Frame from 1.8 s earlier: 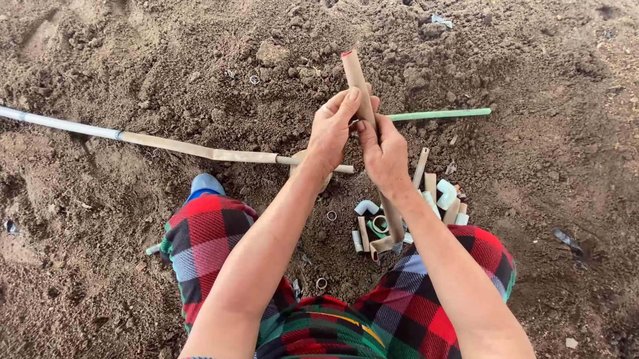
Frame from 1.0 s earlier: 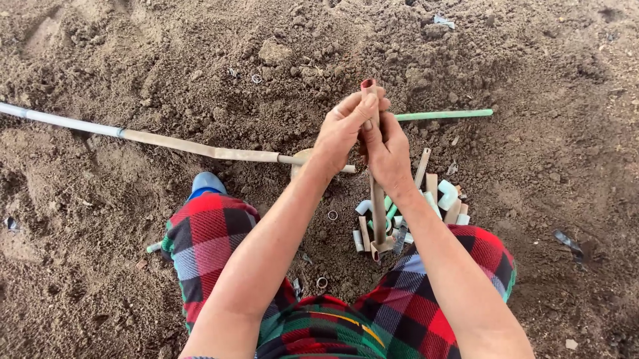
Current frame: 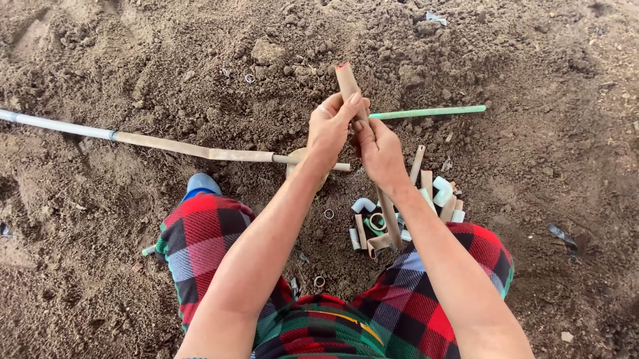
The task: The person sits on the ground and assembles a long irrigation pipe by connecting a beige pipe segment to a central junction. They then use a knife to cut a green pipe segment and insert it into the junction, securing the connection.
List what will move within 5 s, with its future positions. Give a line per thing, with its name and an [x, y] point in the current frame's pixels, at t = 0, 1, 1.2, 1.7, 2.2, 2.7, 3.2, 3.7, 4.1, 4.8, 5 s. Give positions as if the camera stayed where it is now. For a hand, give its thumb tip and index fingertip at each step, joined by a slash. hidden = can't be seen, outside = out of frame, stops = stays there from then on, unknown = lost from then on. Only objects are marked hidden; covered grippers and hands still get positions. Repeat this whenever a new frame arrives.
short beige hose segment with red interior: [370, 153] [366, 145] [366, 146] [361, 123] [356, 125] [358, 113] [347, 104] [344, 96] [338, 95] [344, 95] [346, 91]
left hand: [358, 95]/[360, 95] [360, 98]/[360, 101] [358, 98]/[359, 104] [360, 102]/[355, 98] [359, 100]/[352, 102] [369, 109]/[360, 108] [358, 104]/[352, 97] [360, 112]/[354, 109] [349, 105]/[340, 94] [362, 117]/[354, 106] [362, 116]/[356, 109]
right hand: [358, 120]/[351, 137] [358, 125]/[352, 139] [360, 124]/[354, 141] [350, 128]/[353, 128] [349, 128]/[350, 135] [356, 126]/[356, 133] [361, 132]/[357, 132] [356, 129]/[354, 138] [350, 138]/[348, 142] [356, 134]/[352, 142] [354, 134]/[350, 140]

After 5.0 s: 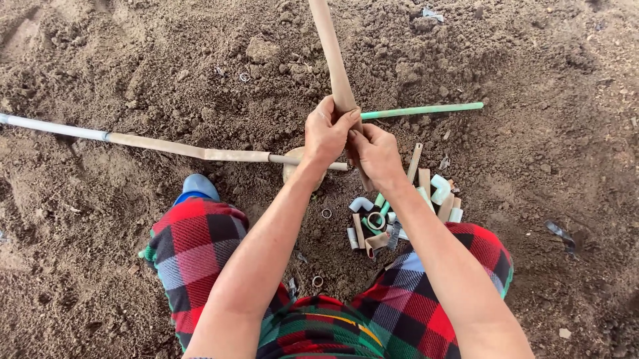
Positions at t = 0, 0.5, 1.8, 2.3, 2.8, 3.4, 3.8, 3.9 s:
short beige hose segment with red interior: [340, 88] [330, 81] [329, 78] [395, 81] [397, 78] [373, 113] stops
left hand: [357, 113]/[351, 105] [354, 113]/[347, 104] [359, 123]/[350, 114] [369, 155]/[369, 137] [366, 156]/[365, 160] [371, 161]/[359, 125] [369, 151]/[363, 132] [370, 153]/[362, 130]
right hand: [349, 131]/[345, 138] [345, 139]/[344, 136] [352, 141]/[349, 134] [361, 137]/[364, 114] [354, 141]/[362, 129] [349, 155]/[352, 138] [352, 148]/[353, 145] [350, 147]/[351, 143]

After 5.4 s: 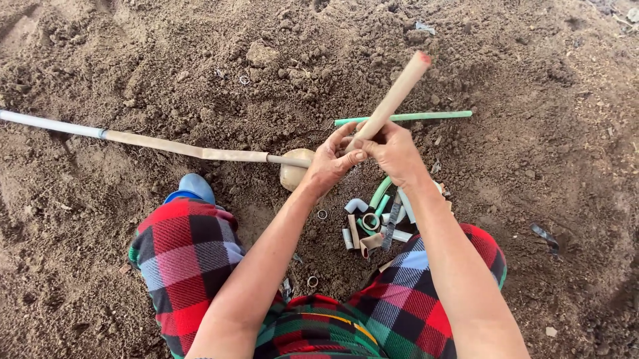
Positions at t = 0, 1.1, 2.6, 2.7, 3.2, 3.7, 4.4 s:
short beige hose segment with red interior: [369, 130] [362, 138] [355, 148] [356, 150] [349, 157] [347, 165] [342, 172]
left hand: [372, 154]/[358, 121] [372, 153]/[365, 128] [363, 152]/[359, 149] [363, 157]/[360, 148] [363, 153]/[361, 153] [367, 160]/[365, 145] [367, 159]/[365, 141]
right hand: [355, 139]/[360, 126] [356, 139]/[363, 132] [355, 140]/[363, 135] [362, 131]/[370, 122] [354, 140]/[360, 141] [356, 142]/[364, 132] [357, 137]/[364, 128]

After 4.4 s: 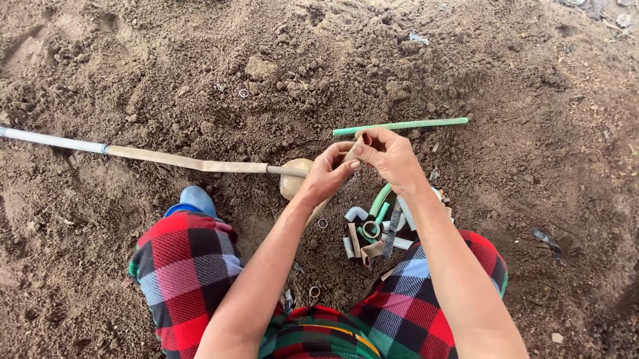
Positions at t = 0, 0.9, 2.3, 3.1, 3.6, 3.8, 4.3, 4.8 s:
short beige hose segment with red interior: [335, 179] [337, 174] [350, 158] [366, 147] [363, 146] [373, 136] [382, 133] [390, 124]
left hand: [359, 165]/[357, 148] [358, 164]/[356, 155] [353, 167]/[356, 159] [353, 170]/[356, 163] [356, 165]/[353, 161] stops
right hand: [348, 144]/[355, 136] [348, 145]/[357, 139] [360, 131]/[369, 132] [371, 129]/[380, 127] [347, 151]/[352, 149] [354, 145]/[361, 142] [349, 154]/[356, 151] [358, 145]/[366, 141]

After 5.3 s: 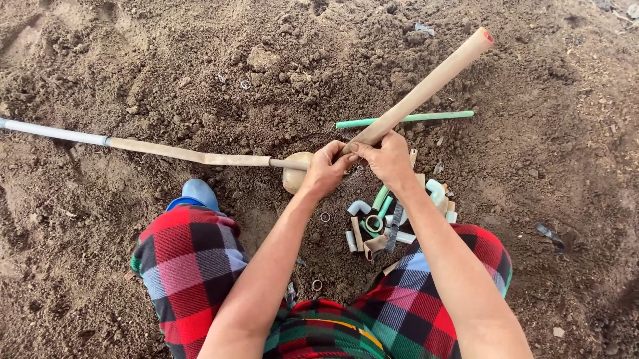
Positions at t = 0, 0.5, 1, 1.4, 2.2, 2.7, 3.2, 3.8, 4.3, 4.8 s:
short beige hose segment with red interior: [400, 111] [417, 100] [423, 93] [429, 91] [432, 89] [439, 91] [433, 90] [393, 111] [382, 120] [374, 136]
left hand: [356, 157]/[354, 156] [357, 164]/[358, 151] [357, 166]/[359, 154] [359, 164]/[358, 154] [358, 158]/[355, 152] [355, 167]/[350, 156] [353, 161]/[353, 154] [354, 157]/[355, 158] [360, 163]/[361, 155] [351, 170]/[350, 171]
right hand: [349, 144]/[355, 141] [354, 149]/[360, 142] [356, 147]/[365, 140] [351, 154]/[359, 145] [349, 150]/[357, 140] [362, 142]/[371, 133] [352, 146]/[361, 138] [350, 149]/[355, 145] [352, 150]/[359, 142] [352, 147]/[359, 139]

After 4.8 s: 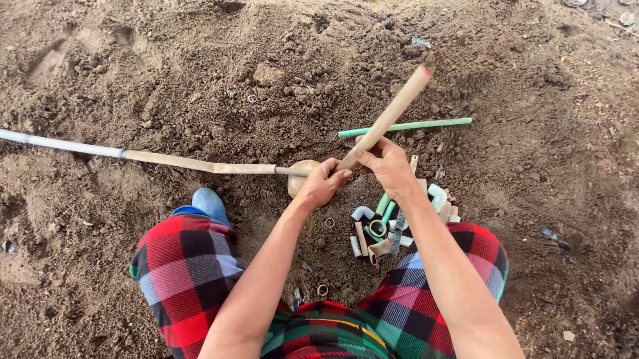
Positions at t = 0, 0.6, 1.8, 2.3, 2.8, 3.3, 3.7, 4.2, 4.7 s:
short beige hose segment with red interior: [370, 140] [353, 153] [341, 189] [342, 189] [348, 196] [338, 207] [379, 194] [467, 207] [455, 206]
left hand: [350, 173]/[349, 174] [347, 170]/[344, 174] [357, 176]/[357, 170] [356, 173]/[357, 178] [367, 185]/[365, 185] [360, 195]/[357, 196] [343, 181]/[339, 181] [294, 176]/[297, 187] [292, 177]/[299, 182]
right hand: [350, 151]/[356, 143] [339, 159]/[346, 154] [347, 160]/[357, 154] [346, 159]/[357, 156] [378, 172]/[381, 173] [367, 174]/[372, 176] [394, 177]/[401, 173] [523, 199]/[526, 210] [511, 200]/[512, 211]

